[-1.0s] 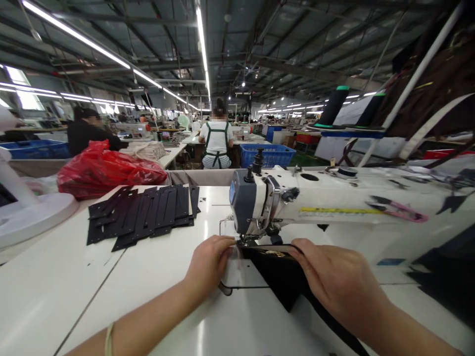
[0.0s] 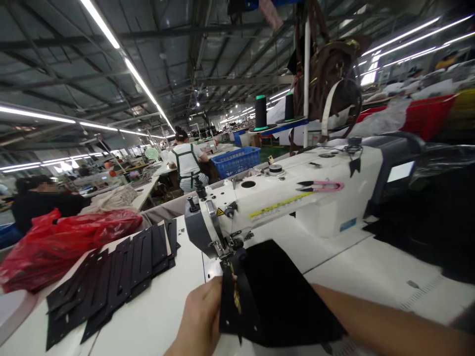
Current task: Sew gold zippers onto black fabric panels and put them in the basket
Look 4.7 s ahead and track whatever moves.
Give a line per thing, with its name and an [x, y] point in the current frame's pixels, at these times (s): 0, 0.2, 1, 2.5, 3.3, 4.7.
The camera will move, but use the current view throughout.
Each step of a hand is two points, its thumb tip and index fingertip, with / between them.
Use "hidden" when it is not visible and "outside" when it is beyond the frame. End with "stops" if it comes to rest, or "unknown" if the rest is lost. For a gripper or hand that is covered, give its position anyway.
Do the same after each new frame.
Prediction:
black fabric panel with gold zipper and trim: [273, 299] [267, 295] [275, 305] [271, 308] [275, 317] [272, 307]
left hand: [225, 299]/[240, 289] [229, 318]/[247, 314] [230, 300]/[238, 298] [227, 298]/[238, 281] [227, 296]/[238, 279] outside/[253, 345]

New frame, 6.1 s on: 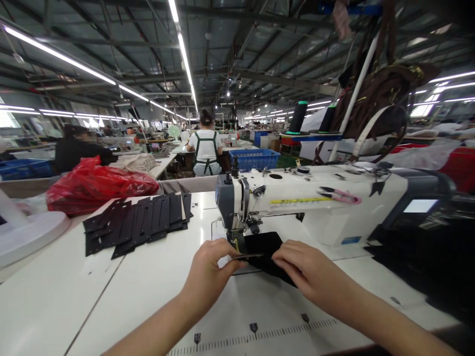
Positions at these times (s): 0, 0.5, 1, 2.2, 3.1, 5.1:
black fabric panel with gold zipper and trim: [263, 252] [270, 266] [271, 270] [263, 252] [260, 248] [264, 238]
left hand: [242, 262]/[244, 263] [238, 306]/[252, 302] [242, 292]/[250, 270] [235, 260]/[241, 253] [234, 263]/[243, 257] [236, 253]/[242, 251]
right hand: [281, 259]/[273, 268] [256, 300]/[245, 301] [254, 301]/[248, 301] [246, 251]/[238, 241] [247, 250]/[244, 253] [245, 232]/[248, 236]

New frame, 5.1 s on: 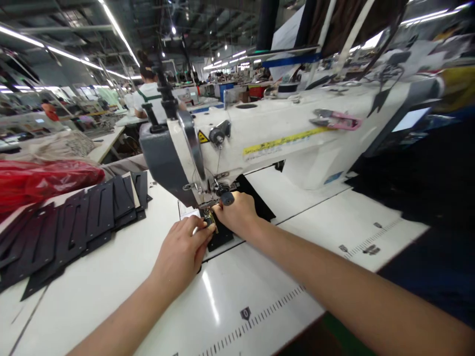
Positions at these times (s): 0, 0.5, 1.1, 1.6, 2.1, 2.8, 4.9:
black fabric panel with gold zipper and trim: [241, 206] [243, 198] [238, 212] [239, 203] [237, 200] [240, 198] [243, 233]
left hand: [208, 236]/[216, 229] [210, 237]/[213, 226] [207, 247]/[219, 239] [204, 234]/[214, 230] [203, 229]/[211, 230] [202, 225]/[208, 229] [191, 254]/[208, 274]
right hand: [218, 205]/[223, 206] [214, 208]/[220, 209] [224, 243]/[211, 236] [220, 225]/[209, 226] [220, 219]/[211, 222] [219, 221]/[210, 222] unknown

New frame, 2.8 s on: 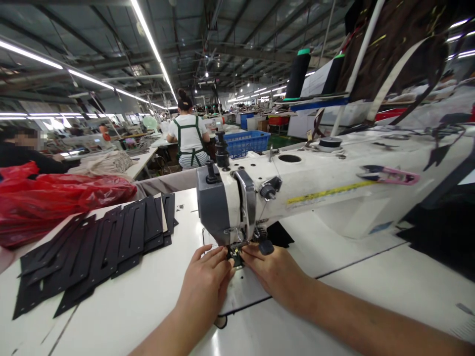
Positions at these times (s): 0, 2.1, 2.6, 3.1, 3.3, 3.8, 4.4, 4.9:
black fabric panel with gold zipper and trim: [273, 237] [288, 291] [286, 275] [288, 292] [289, 300] [285, 306] [283, 303] [280, 298]
left hand: [233, 263]/[237, 269] [234, 309]/[247, 336] [311, 315]/[324, 303] [232, 284]/[235, 268] [230, 272]/[236, 263] [233, 272]/[239, 267] [232, 266]/[237, 266] [229, 263]/[235, 265]

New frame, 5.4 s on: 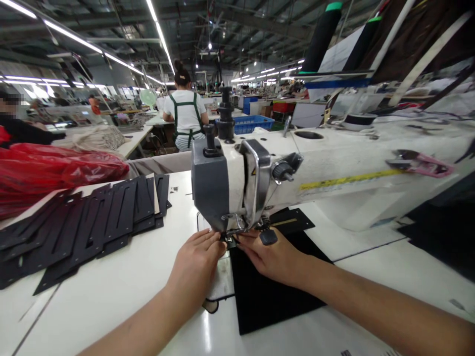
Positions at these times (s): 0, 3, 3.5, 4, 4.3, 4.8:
black fabric panel with gold zipper: hidden hidden hidden outside [279, 355] [282, 347]
right hand: [242, 245]/[236, 248] outside unknown

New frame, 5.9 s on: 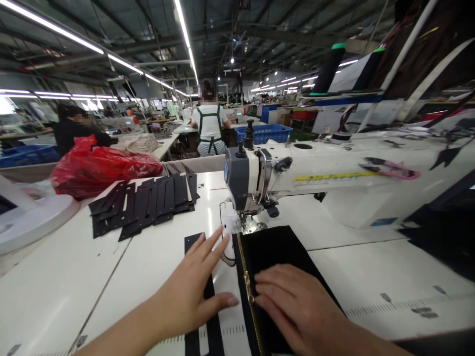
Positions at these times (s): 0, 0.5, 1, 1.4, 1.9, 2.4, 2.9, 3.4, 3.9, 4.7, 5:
black fabric panel with gold zipper: [282, 284] [284, 284] [289, 286] [280, 266] [285, 264] [282, 266] [286, 273] [283, 262] [280, 241] [284, 246] [284, 250]
black slotted trim strip: [200, 295] [205, 294] [253, 284] [250, 265] [250, 257] [248, 259] [254, 274] [254, 261] [255, 244] [257, 248] [259, 254]
left hand: [229, 302]/[228, 240] [184, 305]/[206, 279] [233, 258]/[244, 249] [238, 262]/[245, 249] unknown
right hand: [262, 296]/[247, 288] [256, 261]/[242, 243] [263, 262]/[245, 245] [262, 264]/[242, 238] [256, 281]/[246, 237] [259, 266]/[251, 233] [263, 268]/[245, 244] [268, 265]/[247, 242] [265, 248]/[245, 228] [267, 248]/[248, 230] [265, 245]/[249, 226]

